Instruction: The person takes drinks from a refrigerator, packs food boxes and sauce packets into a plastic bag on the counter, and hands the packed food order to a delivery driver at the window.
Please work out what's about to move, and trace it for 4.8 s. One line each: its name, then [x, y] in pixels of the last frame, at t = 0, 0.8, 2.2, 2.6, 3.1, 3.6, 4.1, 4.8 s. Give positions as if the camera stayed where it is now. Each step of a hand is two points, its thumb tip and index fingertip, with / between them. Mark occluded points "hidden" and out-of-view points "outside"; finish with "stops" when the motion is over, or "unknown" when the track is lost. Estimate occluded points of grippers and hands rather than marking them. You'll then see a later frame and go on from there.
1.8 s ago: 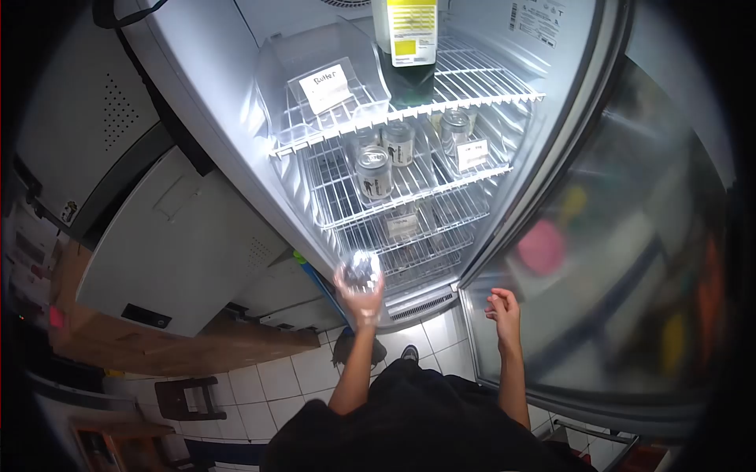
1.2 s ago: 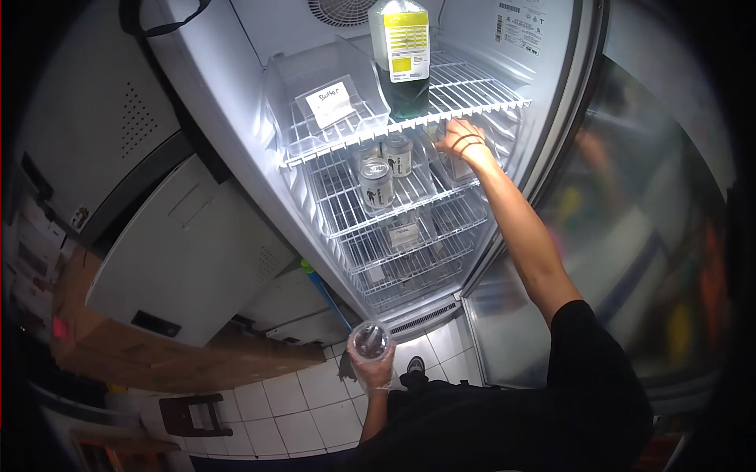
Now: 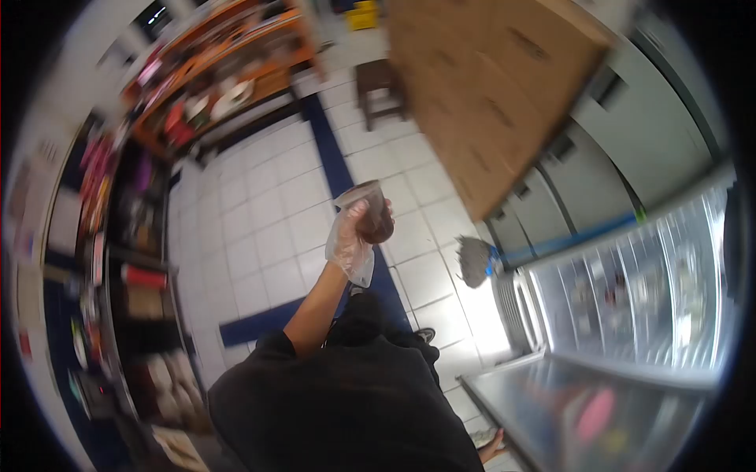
clear plastic cup of brown drink: [369, 212] [163, 237] [93, 220] [91, 206] [96, 201] stops
blue-printed pack of plastic bags: hidden hidden [86, 208] [86, 208] [86, 208] [76, 203] [81, 191] [85, 179]
left hand: [358, 200]/[375, 191] [167, 234]/[165, 233] [94, 211]/[94, 224] [93, 200]/[92, 208] [99, 195]/[96, 204] [88, 199]/[87, 203] [80, 189]/[80, 193] [83, 181]/[83, 183]
right hand: [503, 426]/[508, 442] [293, 223]/[313, 222] [82, 249]/[78, 251] [76, 225]/[74, 226] [86, 199]/[85, 201] [74, 196]/[74, 196] [78, 181]/[78, 183] [84, 168]/[84, 172]

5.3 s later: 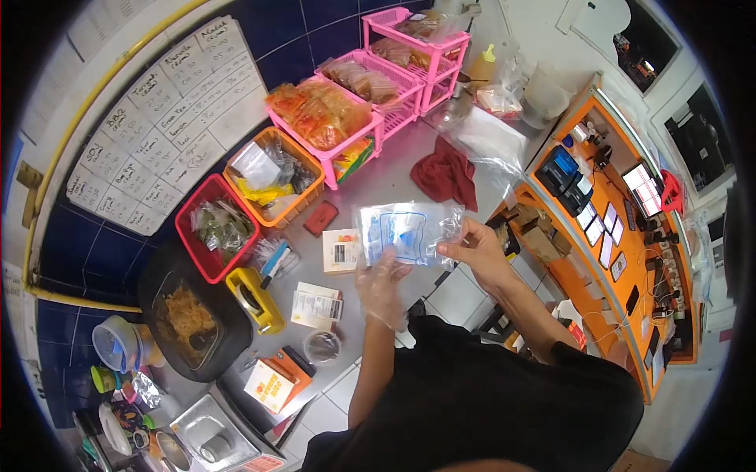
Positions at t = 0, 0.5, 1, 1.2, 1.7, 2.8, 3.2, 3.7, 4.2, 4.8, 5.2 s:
blue-printed pack of plastic bags: [408, 234] [464, 247] [428, 258] [413, 257] [427, 243] [264, 166] stops
small clear plastic bag: hidden hidden hidden hidden hidden [410, 191] [394, 247] [416, 279] [423, 289] [488, 279] [532, 283]
left hand: [390, 252]/[382, 242] [496, 256]/[490, 205] [463, 245]/[445, 197] [435, 253]/[426, 203] [422, 253]/[432, 219] [346, 165]/[345, 160] [397, 256]/[388, 225] [410, 269]/[409, 260] [425, 275]/[426, 269] [483, 259]/[482, 240] [538, 302]/[529, 298]
right hand: [443, 248]/[450, 243] [477, 230]/[474, 223] [454, 237]/[439, 235] [436, 237]/[421, 235] [430, 212]/[420, 207] [468, 220]/[473, 212] [425, 307]/[419, 296] [434, 260]/[432, 248] [453, 278]/[455, 278] [497, 285]/[492, 289] [538, 301]/[539, 301]

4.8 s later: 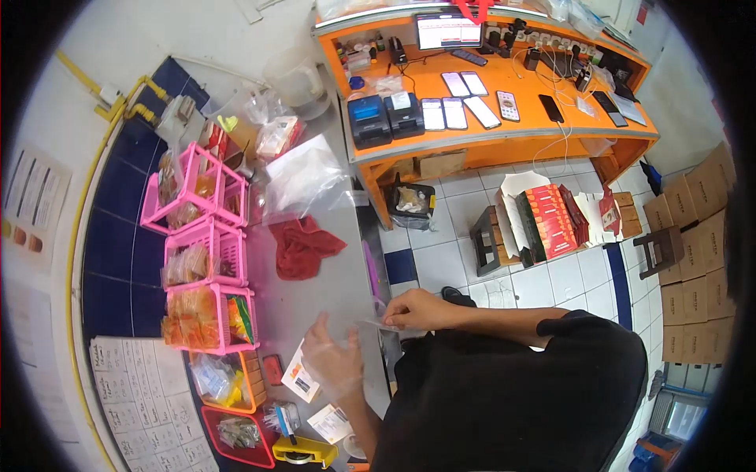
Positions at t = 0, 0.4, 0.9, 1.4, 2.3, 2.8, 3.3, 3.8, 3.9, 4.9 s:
small clear plastic bag: [372, 330] [420, 274] [462, 264] [456, 258] [466, 263] [482, 248] [482, 253] [453, 265] [469, 262] [461, 249]
left hand: [348, 327]/[330, 319] [444, 280]/[435, 282] [469, 262]/[465, 268] [454, 268]/[447, 274] [459, 257]/[458, 262] [482, 247]/[474, 243] [470, 266]/[468, 257] [438, 282]/[434, 281] [451, 271]/[449, 270] [453, 251]/[449, 257]
right hand: [387, 322]/[390, 323] [443, 278]/[447, 274] [475, 264]/[471, 262] [463, 248]/[462, 241] [464, 245]/[467, 243] [472, 235]/[471, 234] [480, 237]/[478, 242] [476, 204]/[469, 209] [477, 219]/[463, 221] [463, 237]/[461, 226]

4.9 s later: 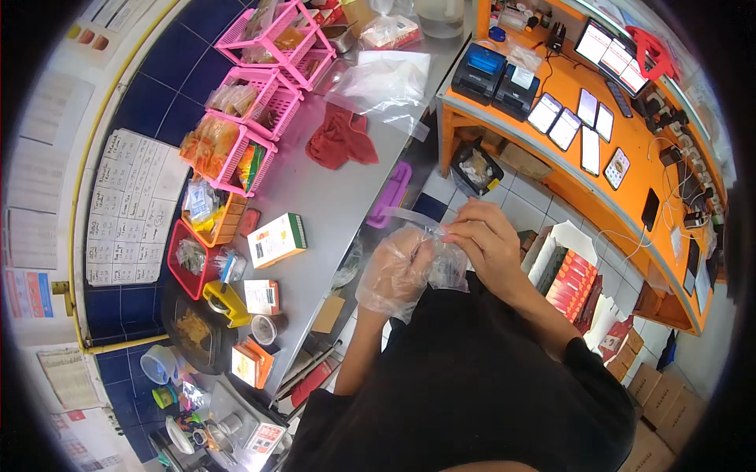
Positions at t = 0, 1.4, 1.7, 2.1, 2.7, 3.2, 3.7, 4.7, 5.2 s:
small clear plastic bag: [437, 250] [431, 251] [453, 279] [424, 284] [364, 351] [244, 316] [260, 308] [282, 286] [293, 291]
left hand: [429, 246]/[424, 247] [440, 246]/[435, 242] [431, 261]/[430, 264] [356, 255]/[364, 273] [307, 346]/[325, 366] [247, 349]/[253, 341] [265, 317]/[258, 312] [277, 307]/[274, 306] [285, 304]/[278, 296]
right hand: [447, 242]/[453, 231] [451, 254]/[438, 245] [467, 252]/[464, 250] [476, 296]/[466, 261] [452, 355]/[423, 333] [265, 302]/[261, 298] [279, 320]/[279, 321] [292, 286]/[289, 275] [295, 286]/[296, 280]

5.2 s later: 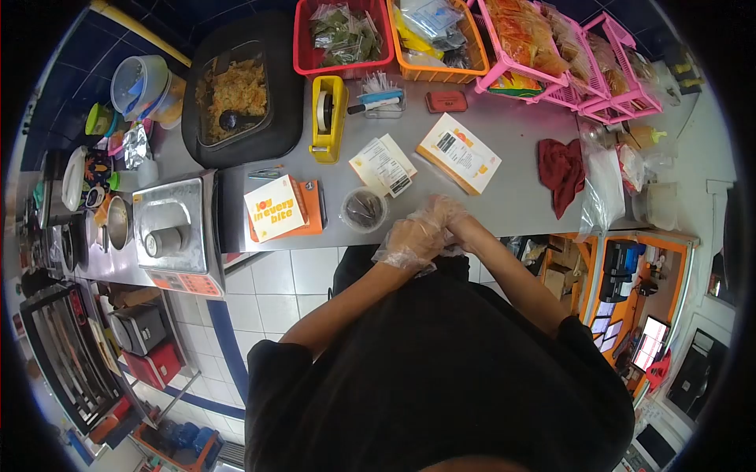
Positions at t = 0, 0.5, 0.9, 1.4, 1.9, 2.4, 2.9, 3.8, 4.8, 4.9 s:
clear plastic cup of brown drink: [364, 209] [364, 209] [364, 209] [381, 175] [441, 213] [450, 221] stops
small clear plastic bag: [439, 219] [438, 236] [449, 249] [442, 226] [419, 220] [431, 222] [437, 212] [432, 219] [434, 213] [436, 210]
left hand: [441, 234]/[436, 215] [432, 222]/[426, 218] [432, 231]/[432, 231] [415, 220]/[417, 225] [415, 206]/[414, 211] [412, 211]/[403, 209] [413, 205]/[412, 205] [424, 205]/[423, 194] [431, 189]/[425, 191] [439, 192]/[431, 191]
right hand: [433, 210]/[433, 203] [449, 243]/[449, 239] [382, 222]/[346, 195] [399, 199]/[383, 148] [442, 235]/[433, 193] [458, 214]/[466, 206] [475, 200]/[469, 210] [456, 215]/[452, 203] [443, 206]/[446, 201] [445, 200]/[448, 196]

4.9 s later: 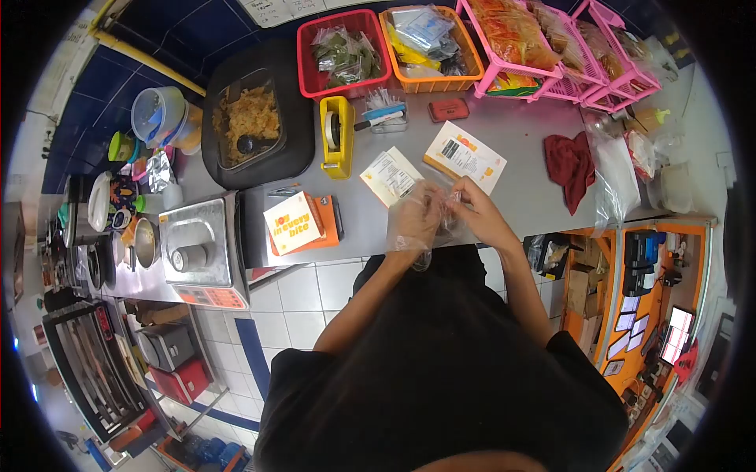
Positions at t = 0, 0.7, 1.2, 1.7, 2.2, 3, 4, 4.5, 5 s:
clear plastic cup of brown drink: [446, 217] [446, 217] [446, 217] [439, 221] [364, 229] stops
small clear plastic bag: [443, 214] [448, 219] [451, 218] [438, 221] [365, 228] stops
large white food box with receipt: [465, 157] [465, 157] [465, 157] [465, 157] [465, 157] [480, 157] [492, 139] stops
large translucent plastic carrier bag: [614, 177] [614, 177] [614, 177] [614, 177] [614, 177] [617, 180] [538, 232] [509, 247] [512, 226]
left hand: [442, 196]/[436, 196] [451, 211]/[451, 217] [446, 209]/[445, 200] [416, 227]/[422, 227] [332, 231]/[328, 232] [491, 179]/[462, 181] [575, 241]/[570, 217] [545, 225]/[533, 227] [480, 205]/[472, 204]
right hand: [449, 203]/[452, 199] [451, 201]/[451, 200] [455, 197]/[457, 202] [459, 203]/[457, 208] [461, 203]/[461, 198] [638, 195]/[635, 183] [553, 200]/[553, 202] [529, 234]/[535, 219] [563, 219]/[570, 216]

